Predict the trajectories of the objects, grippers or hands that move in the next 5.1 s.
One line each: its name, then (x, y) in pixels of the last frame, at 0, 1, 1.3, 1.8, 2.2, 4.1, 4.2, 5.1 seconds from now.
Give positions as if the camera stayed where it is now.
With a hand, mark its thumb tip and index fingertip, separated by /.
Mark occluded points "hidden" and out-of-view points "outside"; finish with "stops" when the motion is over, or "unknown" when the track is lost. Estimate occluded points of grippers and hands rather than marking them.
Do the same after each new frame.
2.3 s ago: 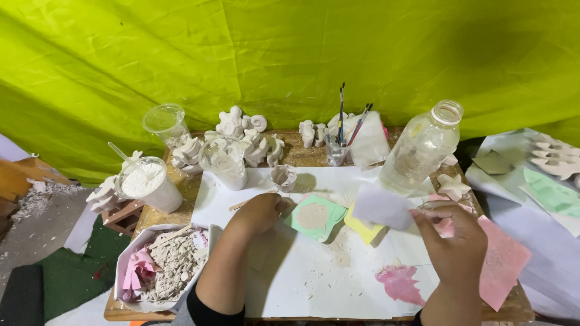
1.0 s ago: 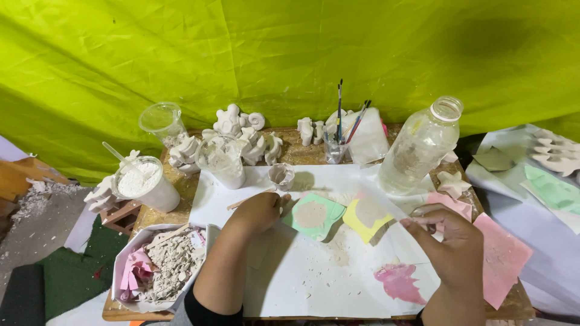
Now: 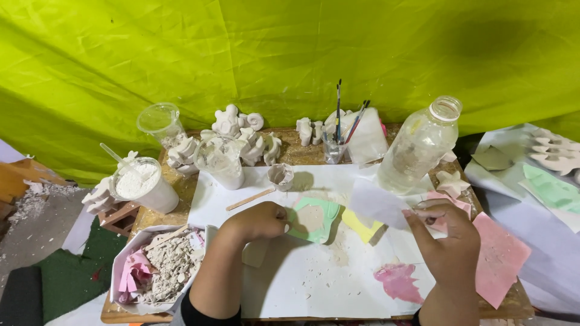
green mold filled with plaster: (312, 219) (302, 224) (297, 226) (294, 227) (295, 229) hidden hidden (195, 279)
yellow mold filled with plaster: (362, 224) (362, 224) (362, 224) (344, 218) (346, 217) (523, 181) (519, 184) hidden
small white paper sheet: (379, 203) (366, 204) (363, 212) (359, 213) (359, 211) hidden hidden hidden
left hand: (278, 228)/(271, 225) (275, 230)/(272, 230) (274, 231)/(270, 228) (271, 230)/(298, 237) (275, 230)/(297, 236) unknown
right hand: (408, 215)/(419, 217) (371, 228)/(376, 223) (353, 241)/(365, 232) (343, 242)/(352, 200) (357, 229)/(358, 201) (541, 177)/(536, 181) (537, 177)/(531, 181) unknown

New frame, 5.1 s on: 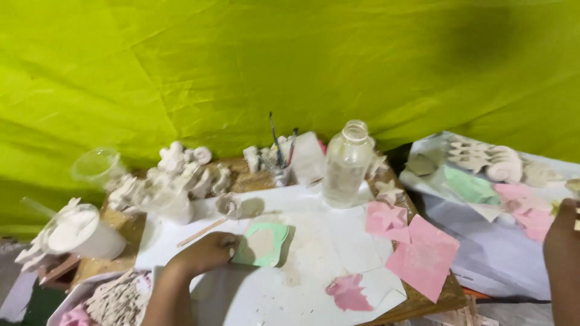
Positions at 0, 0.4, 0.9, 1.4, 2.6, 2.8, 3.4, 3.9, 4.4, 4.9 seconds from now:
green mold filled with plaster: (262, 244) (299, 227) (315, 231) (319, 230) (327, 227) stops
small white paper sheet: hidden (248, 256) hidden hidden hidden (260, 252) (272, 245) (304, 234) (324, 264) (349, 218)
left hand: (230, 261)/(240, 261) (272, 233)/(279, 232) (291, 235)/(294, 234) (291, 239)/(298, 241) (263, 243)/(267, 218) (272, 252)/(267, 223) (282, 232)/(283, 223) (316, 235)/(312, 227) (275, 180)/(272, 170) (303, 197)/(282, 161)

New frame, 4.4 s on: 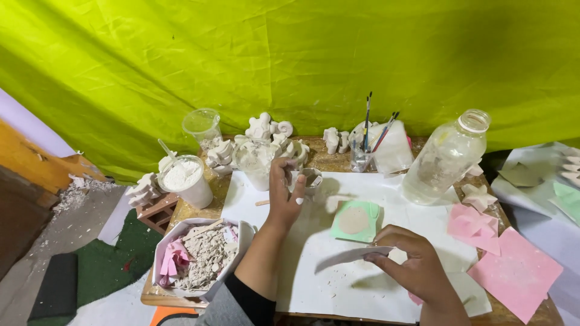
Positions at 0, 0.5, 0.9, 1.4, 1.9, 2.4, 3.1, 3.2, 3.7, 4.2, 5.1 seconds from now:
small white paper sheet: (352, 257) (375, 211) (381, 217) (352, 235) (377, 208) (358, 224) (356, 231) (363, 227) (367, 221) (366, 225) (358, 242)
left hand: (299, 174)/(295, 164) (326, 191)/(304, 155) (322, 193)/(304, 159) (321, 196)/(300, 158) (321, 195)/(303, 167) (320, 194)/(307, 171) stops
right hand: (368, 252)/(372, 249) (382, 230)/(390, 225) (381, 231)/(389, 227) (373, 244)/(377, 241) (387, 229)/(397, 221) (377, 241)/(383, 233) (374, 243)/(381, 238) (376, 234)/(386, 231) (376, 240)/(385, 234) (382, 235)/(389, 228) (375, 246)/(383, 240)

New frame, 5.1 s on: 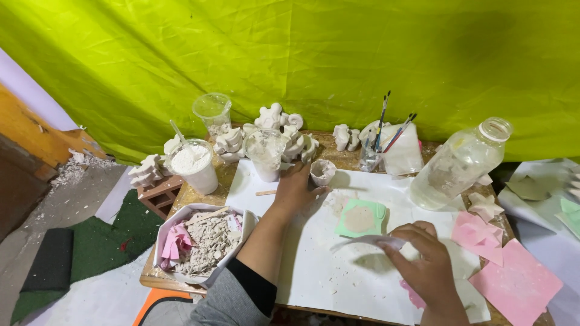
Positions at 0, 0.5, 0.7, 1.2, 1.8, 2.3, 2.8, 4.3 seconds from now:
green mold filled with plaster: (361, 219) (361, 219) (361, 219) (361, 219) (361, 219) (361, 219) (352, 230) (352, 231)
small white paper sheet: (364, 241) (400, 221) (373, 229) (393, 205) (391, 212) (379, 238) (393, 242) (367, 248)
left hand: (328, 189)/(315, 165) (328, 190)/(315, 164) (328, 190)/(314, 165) (320, 221)/(315, 206) (328, 237)/(328, 224) (334, 237)/(336, 239) (327, 249)/(327, 249) (334, 254)/(329, 222)
right hand: (382, 246)/(390, 241) (396, 233)/(405, 224) (388, 238)/(395, 233) (400, 230)/(410, 225) (396, 235)/(405, 226) (389, 254)/(401, 254) (391, 255)/(404, 251) (380, 260)/(393, 257)

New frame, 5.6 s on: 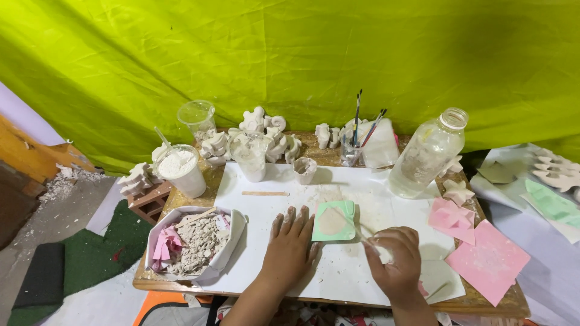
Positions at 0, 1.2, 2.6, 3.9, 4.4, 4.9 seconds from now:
small white paper sheet: (366, 235) (361, 218) (361, 222) (336, 249) (363, 217) (350, 234)
right hand: (367, 241)/(375, 240) (369, 234)/(377, 231) (367, 237)/(377, 238) (352, 251)/(361, 249) (372, 238)/(394, 235) (375, 238)/(381, 240)

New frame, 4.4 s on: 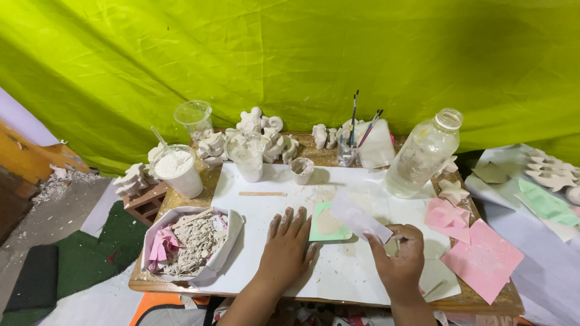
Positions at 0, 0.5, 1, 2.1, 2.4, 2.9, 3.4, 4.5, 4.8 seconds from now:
small white paper sheet: (359, 217) (346, 234) (360, 245) (382, 224) (358, 222) (348, 223) (327, 256) (336, 238) (369, 229)
right hand: (368, 238)/(390, 235) (371, 238)/(377, 240) (388, 236)/(393, 238) (407, 235)/(424, 229) (386, 233)/(393, 231) (364, 247)/(371, 243) (353, 257)/(361, 259) (345, 266)/(354, 267) (357, 253)/(368, 251)

